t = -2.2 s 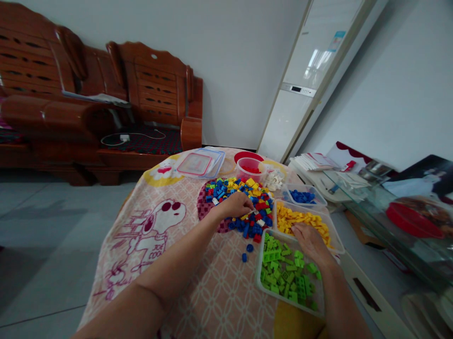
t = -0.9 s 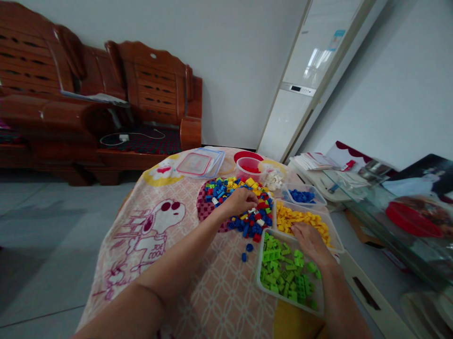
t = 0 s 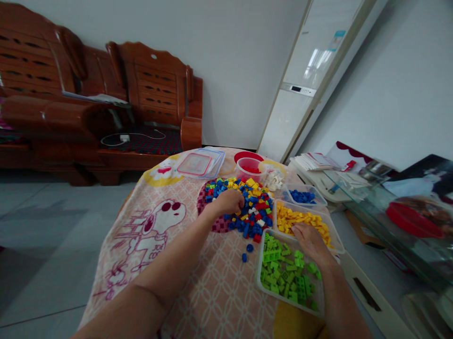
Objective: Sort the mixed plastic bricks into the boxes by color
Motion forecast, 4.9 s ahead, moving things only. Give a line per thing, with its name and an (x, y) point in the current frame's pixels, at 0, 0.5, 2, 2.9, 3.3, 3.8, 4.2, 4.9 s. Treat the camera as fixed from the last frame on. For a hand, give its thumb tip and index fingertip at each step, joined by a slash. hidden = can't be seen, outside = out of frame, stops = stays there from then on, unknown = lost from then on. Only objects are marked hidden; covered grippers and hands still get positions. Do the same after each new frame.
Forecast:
small yellow brick: hidden hidden (250, 208) (277, 217) hidden hidden hidden hidden
left hand: (236, 210)/(242, 208) (268, 213)/(271, 211) (244, 214)/(245, 214) (273, 222)/(280, 216) (241, 208)/(244, 211) (232, 221)/(238, 218) (235, 210)/(240, 214) (276, 226)/(290, 216)

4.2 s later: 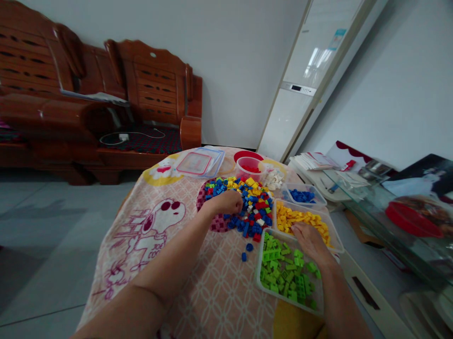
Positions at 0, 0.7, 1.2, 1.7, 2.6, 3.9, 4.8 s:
left hand: (235, 209)/(240, 214) (276, 226)/(289, 216) (254, 212)/(256, 213) (245, 209)/(251, 209) (250, 207)/(250, 205) (248, 196)/(251, 195) (230, 199)/(237, 200)

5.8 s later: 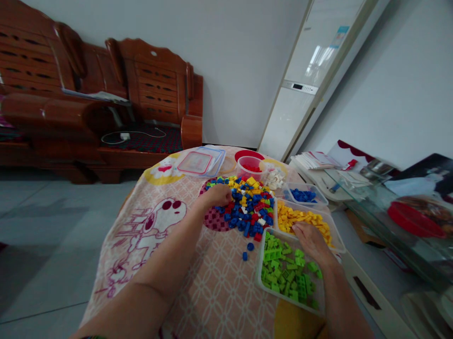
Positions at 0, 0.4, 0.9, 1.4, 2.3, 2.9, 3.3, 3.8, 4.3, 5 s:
small yellow brick: hidden hidden hidden hidden (254, 199) (278, 212) hidden hidden hidden hidden
left hand: (224, 202)/(228, 204) (252, 201)/(256, 202) (268, 212)/(275, 208) (225, 196)/(228, 196) (252, 200)/(253, 201) (273, 220)/(281, 211) (233, 194)/(233, 195) (228, 194)/(225, 190) (226, 195)/(223, 191) (257, 205)/(257, 206)

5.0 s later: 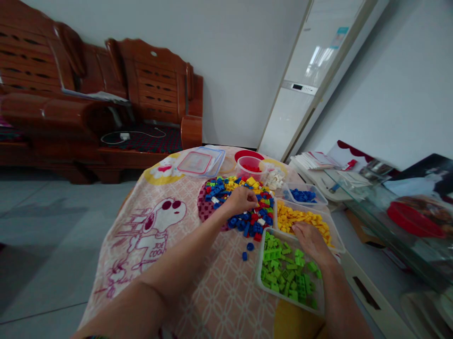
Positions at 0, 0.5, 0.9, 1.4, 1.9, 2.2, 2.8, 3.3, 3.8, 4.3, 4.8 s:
left hand: (257, 205)/(257, 206) (269, 213)/(273, 210) (227, 190)/(226, 190) (226, 197)/(222, 192) (256, 199)/(254, 201) (276, 220)/(275, 222) (271, 216)/(276, 217) (272, 222)/(280, 221) (272, 221)/(279, 221) (245, 201)/(243, 199) (247, 194)/(249, 196)
right hand: (294, 226)/(294, 236) (294, 226)/(293, 235) (294, 226)/(293, 235) (294, 226)/(293, 235) (294, 226)/(293, 235) (293, 226)/(292, 234) (292, 224)/(287, 222) (292, 225)/(289, 232) (293, 225)/(289, 230) (294, 226)/(292, 234) (293, 226)/(293, 235)

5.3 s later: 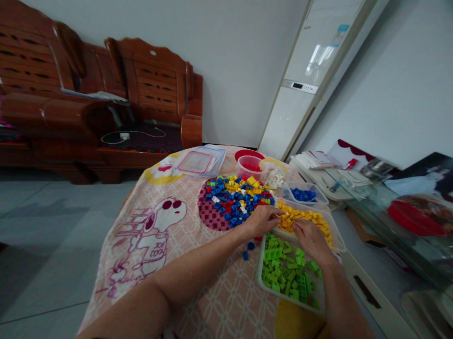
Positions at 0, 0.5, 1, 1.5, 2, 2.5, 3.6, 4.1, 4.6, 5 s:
small yellow brick: hidden hidden hidden hidden hidden hidden hidden (264, 202) (280, 215) hidden
left hand: (278, 221)/(285, 215) (246, 198)/(247, 199) (244, 203)/(247, 203) (262, 206)/(265, 205) (273, 217)/(279, 210) (242, 195)/(244, 196) (241, 201)/(239, 200) (262, 203)/(261, 204) (278, 219)/(282, 214) (256, 214)/(261, 214)

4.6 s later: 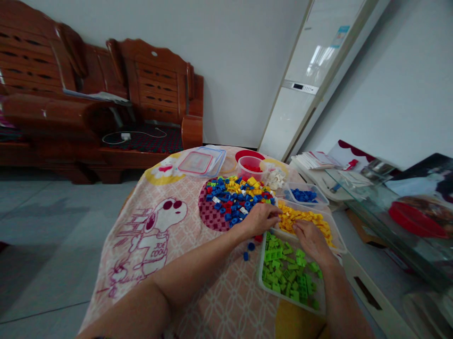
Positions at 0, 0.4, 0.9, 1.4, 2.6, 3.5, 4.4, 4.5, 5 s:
left hand: (278, 219)/(282, 215) (256, 214)/(261, 214) (250, 202)/(256, 206) (251, 211)/(255, 213) (259, 211)/(260, 212) (257, 212)/(261, 212) (257, 215)/(262, 217) (258, 213)/(262, 214) (276, 220)/(273, 224)

